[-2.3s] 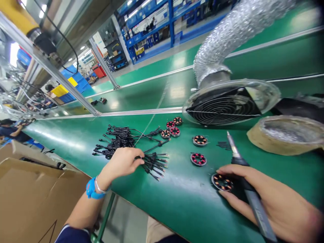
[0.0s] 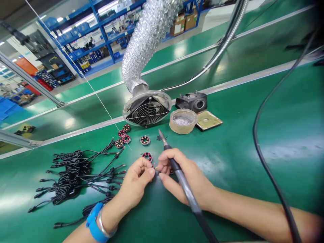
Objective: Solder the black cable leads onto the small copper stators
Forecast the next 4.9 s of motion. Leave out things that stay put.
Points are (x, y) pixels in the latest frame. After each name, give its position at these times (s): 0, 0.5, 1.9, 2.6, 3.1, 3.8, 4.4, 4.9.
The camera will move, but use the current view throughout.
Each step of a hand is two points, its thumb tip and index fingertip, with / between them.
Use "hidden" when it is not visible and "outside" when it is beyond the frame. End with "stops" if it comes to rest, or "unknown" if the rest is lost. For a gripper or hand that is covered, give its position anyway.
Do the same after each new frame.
soldering iron: (181, 178) (180, 182) (182, 170) (223, 167) (219, 151) (215, 155) (215, 173) (217, 172)
copper-wound stator: (171, 171) hidden (168, 162) (170, 167) stops
black cable: (92, 208) (93, 207) (94, 202) (95, 198) (98, 194) stops
left hand: (157, 167)/(150, 173) (155, 169)/(153, 177) (159, 166)/(156, 170) (158, 160)/(158, 164) stops
right hand: (162, 174)/(160, 163) (160, 175)/(156, 167) (166, 162)/(159, 156) (185, 151)/(174, 137) (188, 154)/(188, 153) (185, 155)/(187, 155) (188, 168)/(181, 166) (190, 164)/(183, 162)

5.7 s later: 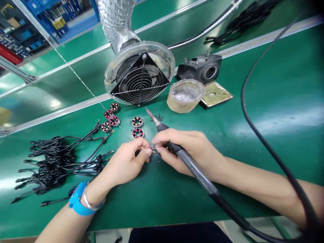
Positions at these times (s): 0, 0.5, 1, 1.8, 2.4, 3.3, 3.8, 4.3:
soldering iron: (183, 155) (180, 160) (184, 156) (237, 169) (242, 179) (188, 168) (185, 172) (183, 160)
left hand: (151, 149)/(150, 156) (152, 150)/(151, 158) (150, 149)/(150, 156) (151, 150)/(150, 157) (152, 149)/(150, 159) (153, 153)/(152, 160) (155, 153)/(152, 168) (153, 154)/(151, 162)
right hand: (160, 147)/(154, 148) (162, 152)/(154, 148) (165, 149)/(158, 143) (195, 159)/(186, 157) (199, 168)/(186, 163) (166, 154)/(156, 156) (164, 157)/(154, 156) (166, 154)/(158, 147)

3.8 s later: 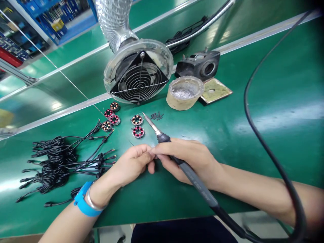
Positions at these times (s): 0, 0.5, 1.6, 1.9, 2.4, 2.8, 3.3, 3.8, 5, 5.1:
soldering iron: (185, 167) (183, 156) (242, 171) (240, 176) (254, 168) (211, 140) (182, 155) (178, 159) (178, 155) (177, 154)
copper-wound stator: hidden (162, 149) (164, 147) (164, 147) (164, 147) (164, 147) (160, 149) hidden (181, 184) (181, 184)
red-wound stator: (138, 132) (138, 132) (138, 132) (138, 132) (138, 132) (138, 132) (138, 132) (138, 132) (152, 155) (151, 160)
black cable: (75, 193) (76, 194) (78, 193) (78, 193) (78, 192) (78, 192) (75, 193) (77, 192) (114, 197) (114, 197)
left hand: (155, 150)/(153, 165) (153, 151)/(151, 159) (154, 149)/(151, 161) (154, 149)/(151, 162) (155, 149)/(151, 161) (157, 149)/(152, 159) (154, 154)/(152, 160) (154, 155)/(155, 161) (143, 146)/(145, 139) (143, 146)/(142, 148)
right hand: (164, 154)/(154, 153) (166, 151)/(158, 144) (200, 164)/(186, 164) (201, 168)/(185, 168) (207, 154)/(191, 151) (186, 127)/(176, 123) (167, 151)/(162, 150) (161, 152)/(153, 153) (168, 153)/(156, 143) (167, 156)/(153, 144)

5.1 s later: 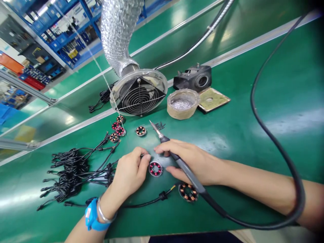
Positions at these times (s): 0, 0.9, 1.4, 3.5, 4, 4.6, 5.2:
soldering iron: (180, 163) (173, 167) (175, 164) hidden hidden (181, 162) (180, 161)
red-wound stator: (155, 169) (158, 165) (160, 162) hidden hidden (169, 160) hidden
black cable: hidden hidden hidden (88, 193) outside (92, 190) (93, 193)
left hand: (148, 156)/(148, 157) (147, 161)/(151, 158) (150, 163)/(147, 167) (93, 191)/(96, 188) (20, 207)/(21, 207) (134, 156)/(142, 158) (152, 154)/(154, 163)
right hand: (171, 165)/(157, 154) (163, 169)/(151, 158) (166, 166)/(156, 158) unknown

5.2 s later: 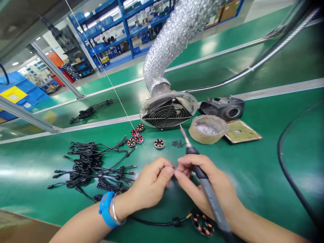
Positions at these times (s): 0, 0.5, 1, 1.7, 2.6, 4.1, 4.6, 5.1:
soldering iron: (204, 181) (204, 186) (204, 181) (256, 201) (257, 190) (216, 185) (204, 184) (203, 182)
left hand: (173, 166)/(171, 175) (169, 168)/(166, 178) (171, 174)/(167, 183) (170, 167)/(167, 174) (169, 169)/(166, 175) (172, 167)/(166, 177) (173, 169)/(169, 179) (175, 171)/(171, 176)
right hand: (179, 170)/(179, 163) (176, 175)/(174, 166) (180, 169)/(175, 167) (209, 176)/(194, 157) (214, 177)/(210, 178) (189, 170)/(179, 165) (185, 173)/(177, 168) (184, 178)/(178, 165)

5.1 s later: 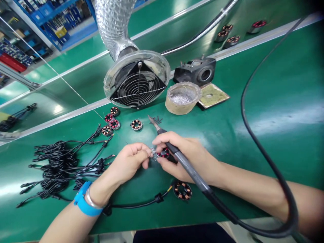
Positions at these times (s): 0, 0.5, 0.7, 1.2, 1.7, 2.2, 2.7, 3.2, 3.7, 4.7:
soldering iron: (180, 157) (183, 157) (225, 158) (234, 156) (232, 167) (244, 165) (186, 168) (185, 171) (188, 165) (238, 155)
red-wound stator: (165, 153) (161, 151) (163, 149) (163, 149) (163, 149) (163, 149) (162, 149) (161, 148) (160, 148) (164, 146)
right hand: (163, 156)/(154, 146) (167, 150)/(156, 146) (183, 146)/(170, 136) (195, 151)/(186, 154) (195, 161)/(181, 160) (197, 154)/(186, 149) (166, 154)/(154, 155) (166, 159)/(153, 156) (169, 158)/(158, 154) (196, 152)/(180, 147)

